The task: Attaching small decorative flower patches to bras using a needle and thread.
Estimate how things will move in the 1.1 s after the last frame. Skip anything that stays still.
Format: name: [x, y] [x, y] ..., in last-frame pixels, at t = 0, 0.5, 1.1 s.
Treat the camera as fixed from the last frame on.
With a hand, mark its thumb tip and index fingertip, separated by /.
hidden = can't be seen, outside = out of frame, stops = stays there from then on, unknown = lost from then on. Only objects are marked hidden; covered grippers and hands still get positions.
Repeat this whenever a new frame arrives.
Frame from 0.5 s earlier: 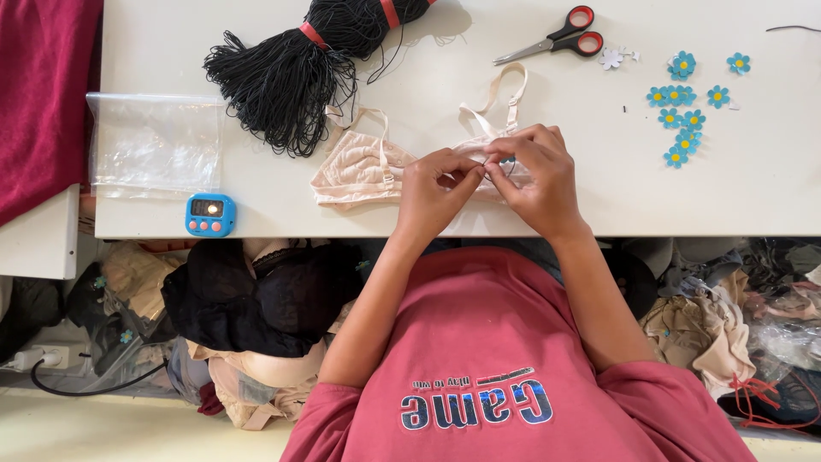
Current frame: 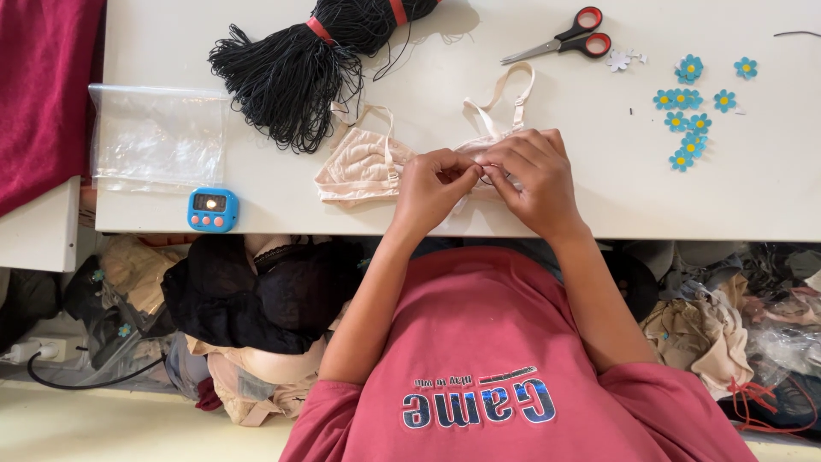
right hand: [482, 162]/[481, 162] [482, 159]/[488, 168] [483, 168]/[495, 173]

